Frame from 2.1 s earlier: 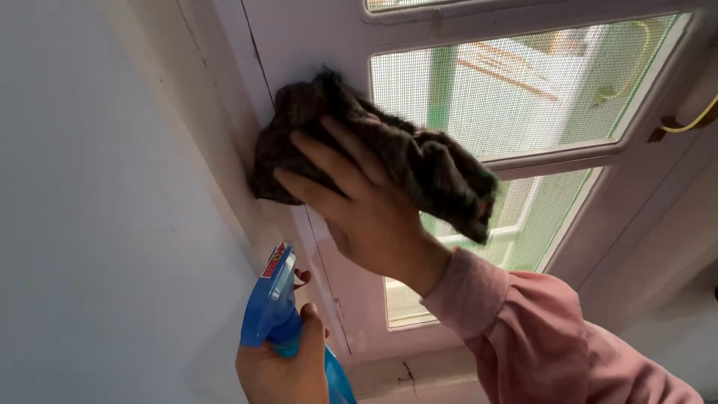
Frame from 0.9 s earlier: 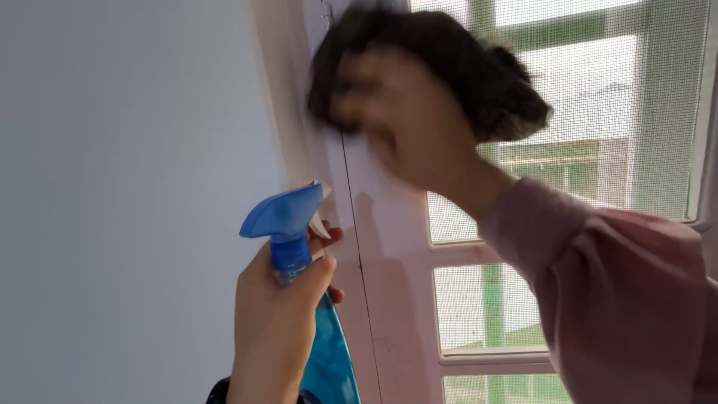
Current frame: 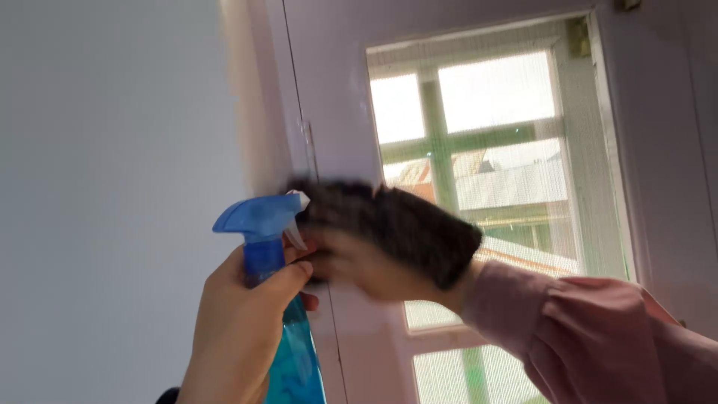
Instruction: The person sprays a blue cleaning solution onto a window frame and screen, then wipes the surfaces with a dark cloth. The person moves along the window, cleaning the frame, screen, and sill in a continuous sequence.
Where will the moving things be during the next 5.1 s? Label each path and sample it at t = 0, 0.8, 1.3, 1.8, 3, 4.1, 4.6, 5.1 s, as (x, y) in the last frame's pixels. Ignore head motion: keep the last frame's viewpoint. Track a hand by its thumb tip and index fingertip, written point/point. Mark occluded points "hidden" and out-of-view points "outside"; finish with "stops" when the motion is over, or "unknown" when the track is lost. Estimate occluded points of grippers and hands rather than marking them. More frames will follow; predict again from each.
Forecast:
blue spray bottle: (280, 303) (272, 249) (271, 249) (263, 237) (280, 171) (298, 174) (312, 178) (304, 167)
dark cleaning cloth: (384, 230) (388, 51) (345, 52) (319, 33) outside outside outside (391, 3)
left hand: (303, 266)/(307, 252) (288, 193)/(295, 185) (289, 193)/(288, 194) (281, 195)/(292, 189) (289, 101)/(303, 118) (305, 89)/(311, 103) (306, 101)/(264, 102) (320, 87)/(297, 107)
right hand: (303, 255)/(289, 253) (329, 82)/(292, 75) (301, 75)/(265, 65) (278, 66)/(244, 42) outside outside outside (344, 46)/(308, 10)

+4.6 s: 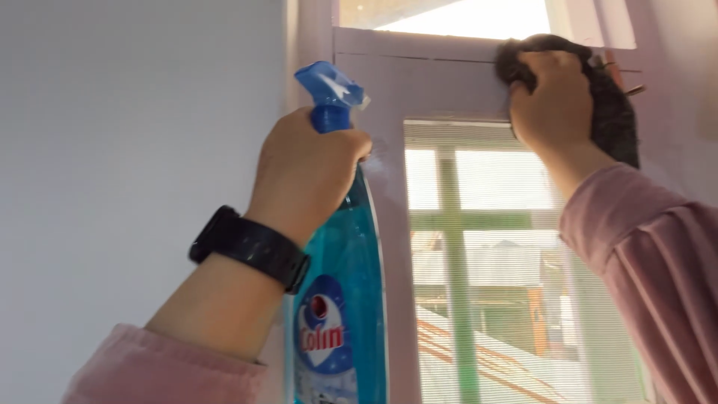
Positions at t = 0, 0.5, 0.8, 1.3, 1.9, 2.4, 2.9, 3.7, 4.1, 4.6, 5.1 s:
blue spray bottle: (339, 241) (332, 228) (333, 227) (365, 221) (442, 212) (446, 219) (539, 249) (589, 276) (614, 291) (636, 323) (636, 383)
dark cleaning cloth: (574, 90) (424, 96) (459, 86) (522, 84) (540, 91) (569, 85) (618, 95) (681, 176) (695, 201) (701, 214) outside
left hand: (346, 160)/(310, 151) (365, 150)/(340, 164) (355, 149)/(339, 158) (393, 172)/(385, 171) (461, 162)/(469, 166) (465, 179)/(472, 179) (563, 183)/(543, 178) (607, 230)/(605, 220) (631, 236)/(628, 237) (657, 257)/(639, 261) (676, 374)/(623, 362)
right hand: (518, 85)/(517, 54) (372, 122)/(348, 84) (398, 95)/(382, 69) (470, 102)/(450, 78) (494, 106)/(479, 72) (513, 102)/(494, 79) (585, 115)/(564, 89) (631, 180)/(624, 147) (629, 210)/(631, 167) (654, 216)/(651, 177) (664, 289)/(665, 245)

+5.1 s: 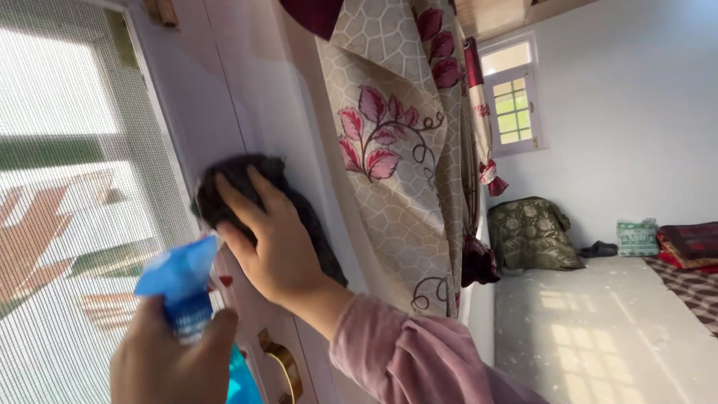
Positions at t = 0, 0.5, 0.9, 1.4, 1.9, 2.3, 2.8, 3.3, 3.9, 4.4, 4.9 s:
blue spray bottle: (202, 331) outside outside outside outside outside outside outside outside outside outside
dark cleaning cloth: (265, 213) (284, 278) (291, 340) (300, 367) (322, 393) outside outside outside outside outside outside
left hand: (230, 308)/(197, 312) outside/(222, 382) outside/(241, 392) outside outside outside outside outside outside outside outside
right hand: (225, 226)/(220, 182) (250, 290)/(245, 251) (267, 357)/(256, 321) (272, 397)/(279, 348) outside/(310, 373) outside outside outside outside outside outside

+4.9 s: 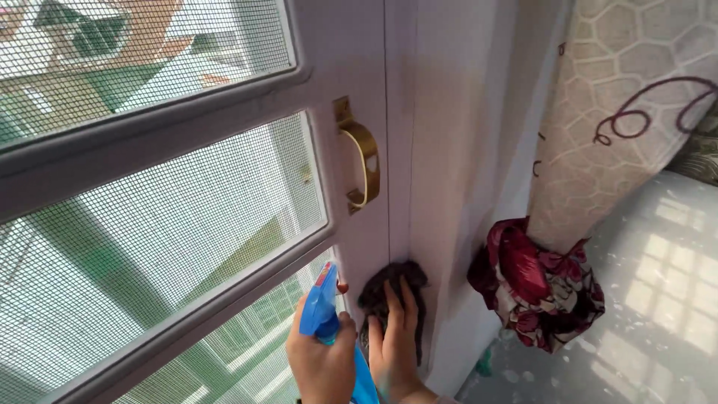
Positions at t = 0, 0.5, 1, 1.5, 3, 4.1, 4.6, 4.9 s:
blue spray bottle: (333, 337) (331, 329) (330, 333) (330, 346) outside outside outside outside
dark cleaning cloth: (394, 303) (391, 302) (389, 311) (390, 280) (392, 316) (424, 392) outside outside
left hand: (341, 321)/(335, 280) (342, 319)/(344, 287) (341, 323)/(341, 291) (338, 334)/(338, 300) (344, 393)/(340, 371) outside outside outside
right hand: (373, 316)/(387, 283) (370, 317)/(386, 283) (378, 321)/(396, 290) (367, 303)/(377, 270) (377, 332)/(382, 307) outside/(389, 387) outside outside

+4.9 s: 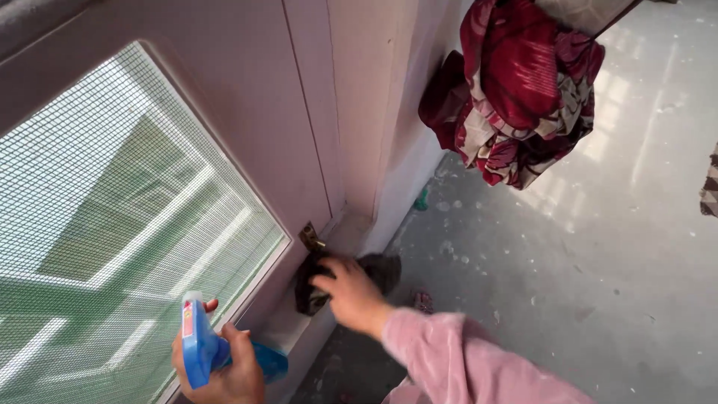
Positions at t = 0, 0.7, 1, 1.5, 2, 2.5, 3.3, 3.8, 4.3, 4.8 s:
blue spray bottle: (224, 351) (227, 366) (228, 368) outside outside outside outside outside outside outside
dark cleaning cloth: (346, 281) (357, 264) (321, 317) (346, 273) (270, 377) outside (289, 257) (253, 314) (207, 372) outside
left hand: (226, 328)/(199, 311) (232, 336)/(196, 321) (232, 341)/(204, 329) (191, 390)/(162, 379) outside/(131, 400) outside outside outside outside outside
right hand: (332, 298)/(307, 287) (347, 285)/(323, 265) (305, 357)/(275, 333) (339, 297)/(321, 262) outside/(222, 392) outside (277, 273)/(294, 235) (235, 347)/(202, 350) (198, 392)/(166, 386) outside

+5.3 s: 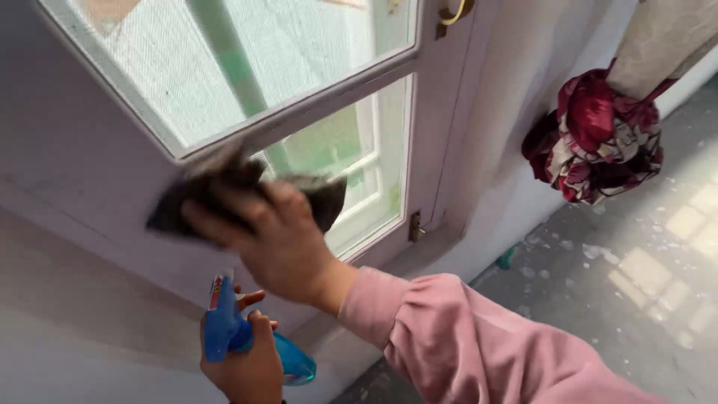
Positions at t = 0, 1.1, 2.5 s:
blue spray bottle: (247, 338) (246, 322) (228, 300)
dark cleaning cloth: (247, 200) (359, 101) (394, 98)
left hand: (253, 315)/(237, 288) (252, 297)/(239, 282) (241, 269)/(221, 247)
right hand: (248, 233)/(203, 198) (343, 127)/(318, 90) (385, 109)/(366, 61)

